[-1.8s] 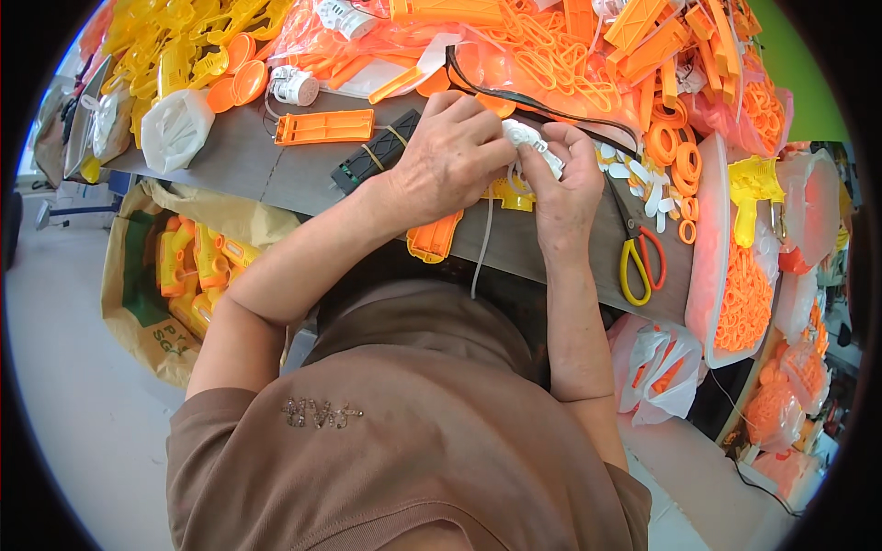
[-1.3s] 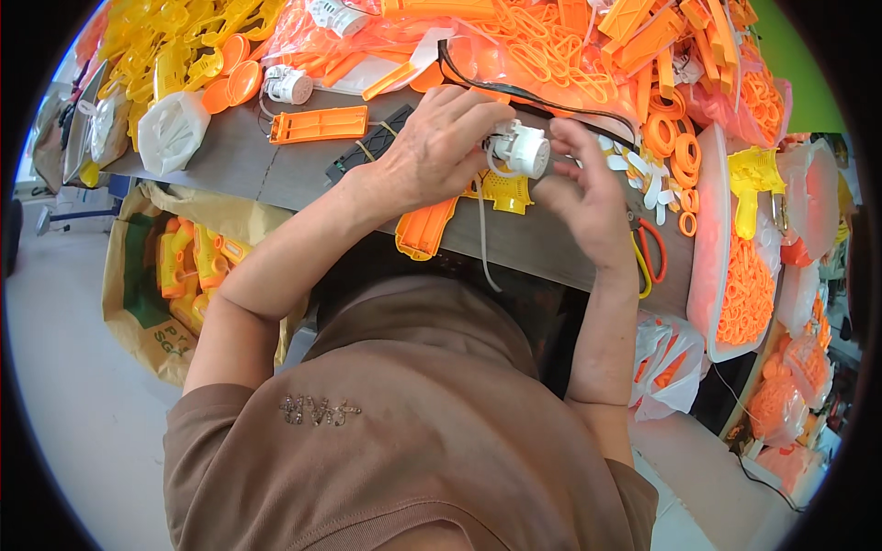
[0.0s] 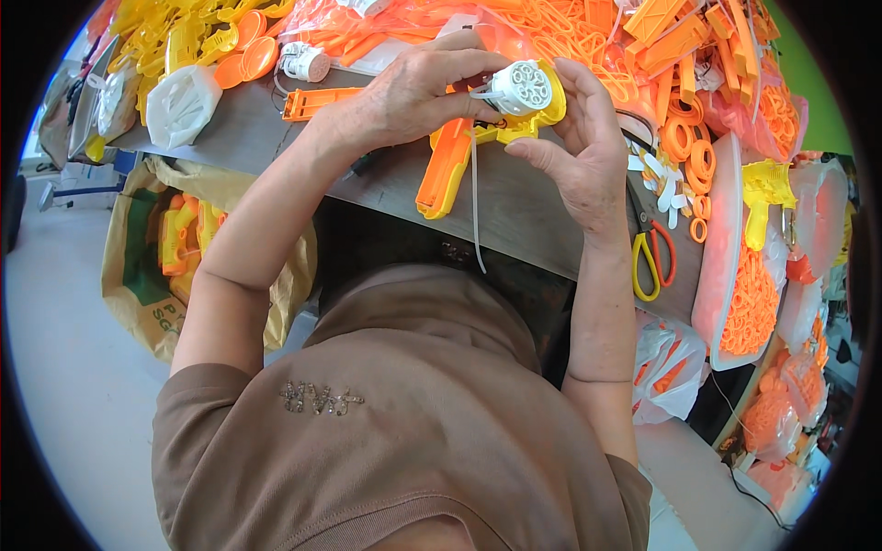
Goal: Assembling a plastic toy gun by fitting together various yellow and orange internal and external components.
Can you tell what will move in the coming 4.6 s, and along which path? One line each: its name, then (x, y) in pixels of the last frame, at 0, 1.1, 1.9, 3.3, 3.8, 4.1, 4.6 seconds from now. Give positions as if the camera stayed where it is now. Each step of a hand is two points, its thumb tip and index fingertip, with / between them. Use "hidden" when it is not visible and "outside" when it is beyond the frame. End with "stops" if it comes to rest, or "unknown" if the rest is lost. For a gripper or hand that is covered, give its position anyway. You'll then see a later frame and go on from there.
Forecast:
white motor and pump unit: (518, 88) (553, 134) (539, 130) stops
yellow gun shell half with orange battery compartment: (458, 141) (464, 172) (473, 134) stops
clear plastic tube: (475, 207) (473, 224) (477, 201) (493, 210) (496, 203) (496, 203) (514, 235)
scissors with yellow and red handles: (646, 241) (646, 241) (647, 235) (511, 318) (631, 238) (641, 235) (641, 235)
left hand: (487, 115)/(511, 69) (523, 135)/(540, 113) (467, 274)/(470, 266) (480, 299)/(496, 282) (182, 94)/(180, 89) (182, 93)/(178, 82) (507, 242)/(521, 225)
right hand: (504, 149)/(551, 61) (538, 177)/(568, 112) (639, 268)/(650, 247) (485, 335)/(504, 290) (638, 254)/(645, 224) (510, 260)/(534, 244) (532, 237)/(535, 233)

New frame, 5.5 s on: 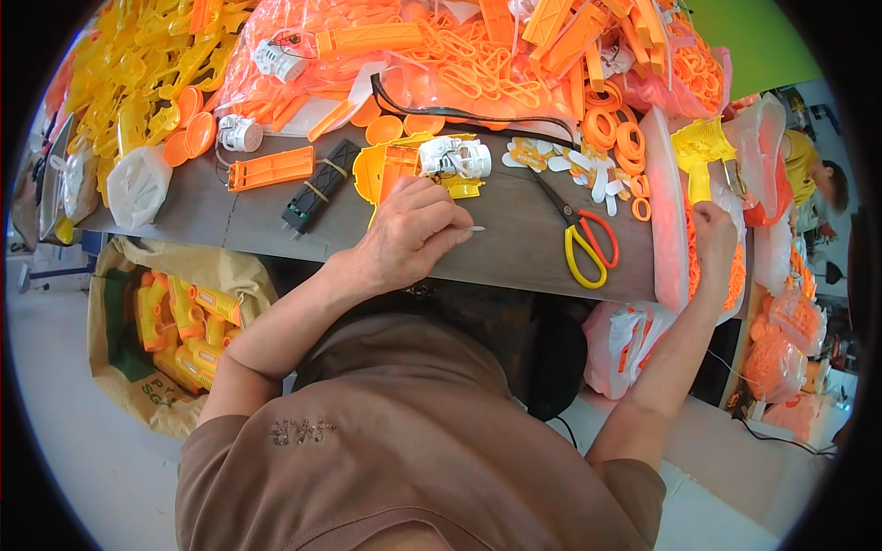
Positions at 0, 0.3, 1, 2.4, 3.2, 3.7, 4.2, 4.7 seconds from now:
orange ring trigger: hidden hidden (644, 205) hidden (506, 218) stops
left hand: (463, 237)/(460, 229) (468, 230)/(466, 222) (473, 225)/(470, 216) (454, 227)/(452, 223) (459, 237)/(459, 229) (463, 234)/(461, 226) (463, 225)/(459, 216) (478, 224)/(474, 216)
right hand: (696, 205)/(696, 200) (683, 213)/(683, 208) (663, 211)/(654, 200) (673, 233)/(677, 229) (717, 194)/(721, 187) (708, 191)/(711, 185) (708, 206)/(718, 201) (577, 225)/(565, 209)

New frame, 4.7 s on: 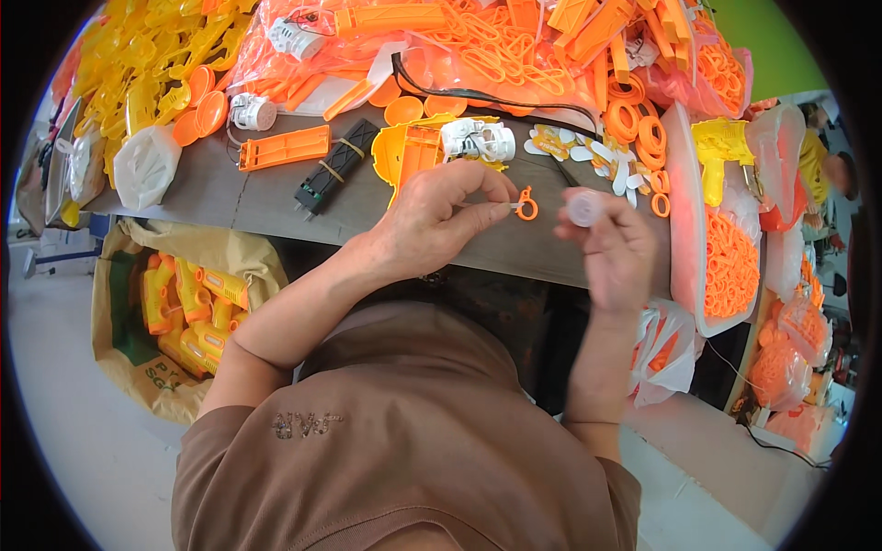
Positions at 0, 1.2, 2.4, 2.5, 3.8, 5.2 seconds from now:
white motor and pump unit: (478, 141) (478, 141) (478, 141) (478, 141) (496, 149) (458, 155)
yellow gun shell half with orange battery compartment: (415, 152) (415, 152) (417, 211) (417, 211) (406, 213) (419, 191)
clear plastic tube: (506, 207) (475, 207) (511, 206) (509, 211) (483, 219) (503, 236)
small translucent round cap: (583, 209) (510, 208) (486, 180) (486, 180) hidden hidden
left hand: (502, 209)/(497, 202) (491, 221)/(500, 190) (475, 191)/(502, 167) (474, 192)/(500, 167) (485, 183)/(493, 168) (430, 233)/(433, 161)
right hand: (601, 216)/(589, 199) (499, 231)/(524, 180) (528, 182)/(517, 177) (501, 182)/(493, 179) (493, 207)/(488, 174) (478, 157)/(482, 150)

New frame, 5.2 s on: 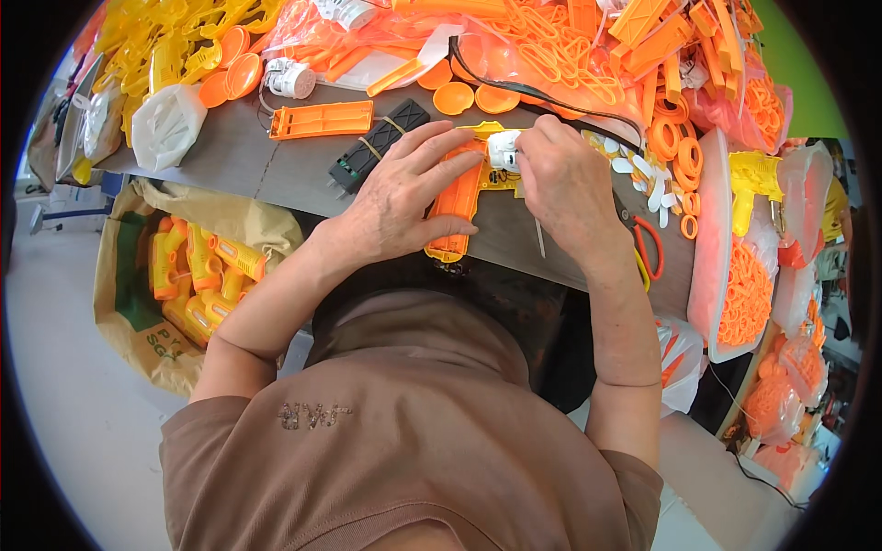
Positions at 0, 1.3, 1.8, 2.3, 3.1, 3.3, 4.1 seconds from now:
white motor and pump unit: (507, 150) (540, 150) stops
clear plastic tube: (540, 238) hidden hidden hidden hidden hidden (545, 220)
black battery pack with rubber bands: (376, 146) (376, 146) (376, 146) (376, 146) (376, 146) (386, 139) (448, 54)
left hand: (466, 227)/(480, 152) (457, 204)/(461, 145) (479, 226)/(507, 165) (481, 213)/(505, 177) (467, 198)/(474, 150) (377, 170)/(355, 129) (489, 86)/(481, 74)
right hand: (525, 155)/(530, 149) (520, 217)/(510, 197) (527, 219)/(517, 201) (514, 212)/(514, 204) (506, 212)/(514, 202) (501, 227)/(511, 208) (454, 262)/(464, 219)

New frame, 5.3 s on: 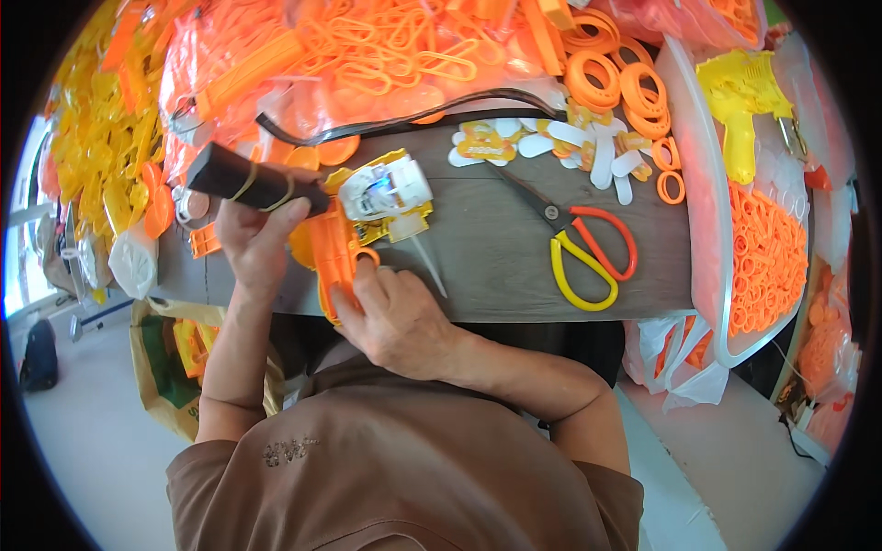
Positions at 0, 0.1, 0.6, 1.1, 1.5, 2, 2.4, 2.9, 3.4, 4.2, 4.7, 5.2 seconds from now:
black battery pack with rubber bands: (258, 183) (255, 185) (215, 213) (268, 238) (243, 257) stops
yellow vented gun shell half: hidden hidden hidden hidden hidden hidden hidden hidden (77, 146) (338, 337) (362, 204) (368, 202)
left hand: (306, 206)/(289, 174) (297, 209)/(285, 176) (227, 241)/(228, 192) (281, 256)/(264, 228) (172, 196)/(160, 182) (170, 128)/(151, 111) (135, 126)/(129, 124) (164, 47)/(151, 49) (79, 136)/(86, 121) (340, 379)/(306, 301) (359, 252)/(324, 178) (359, 246)/(334, 170)
right hand: (352, 317)/(345, 282) (352, 316)/(340, 281) (351, 324)/(339, 276) (366, 309)/(350, 272) (409, 261)/(406, 233) (502, 204)/(505, 182) (500, 202)/(503, 180) (489, 201)/(492, 179) (498, 219)/(499, 196) (359, 370)/(370, 303) (494, 213)/(487, 196) (486, 221)/(483, 204)

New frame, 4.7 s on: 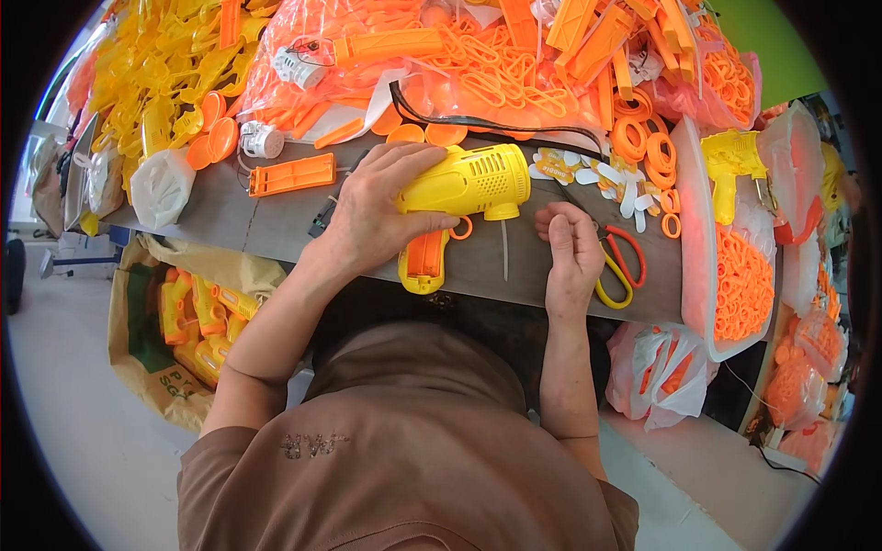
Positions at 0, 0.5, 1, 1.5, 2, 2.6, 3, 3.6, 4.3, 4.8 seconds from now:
white motor and pump unit: hidden hidden hidden hidden hidden hidden hidden (547, 313) (562, 260) (570, 221)
yellow gun shell half with orange battery compartment: (427, 248) (427, 248) (427, 248) (427, 248) (427, 248) (420, 248) (416, 254) (445, 281) (402, 241) (418, 200)
clear plastic tube: (504, 251) (504, 251) (504, 251) (504, 251) (504, 251) (502, 258) (486, 258) hidden hidden hidden
yellow vented gun shell half: (466, 183) (465, 185) (466, 187) (467, 189) (467, 190) (466, 192) (462, 191) (458, 322) (449, 271) (469, 222)
left hand: (446, 224)/(442, 152) (445, 220)/(443, 151) (445, 220)/(447, 154) (444, 221)/(446, 152) (447, 225)/(445, 155) (447, 226)/(448, 161) (446, 236)/(438, 158) (415, 340)/(432, 265) (411, 303)/(390, 157) (445, 233)/(429, 122)
right hand: (558, 217)/(549, 206) (549, 223)/(543, 212) (546, 223)/(543, 214) (539, 222)/(538, 215) (539, 223)/(537, 214) (508, 216)/(523, 188) (493, 216)/(521, 175) (489, 351)/(559, 231) (462, 344)/(558, 216) (469, 247)/(525, 153)

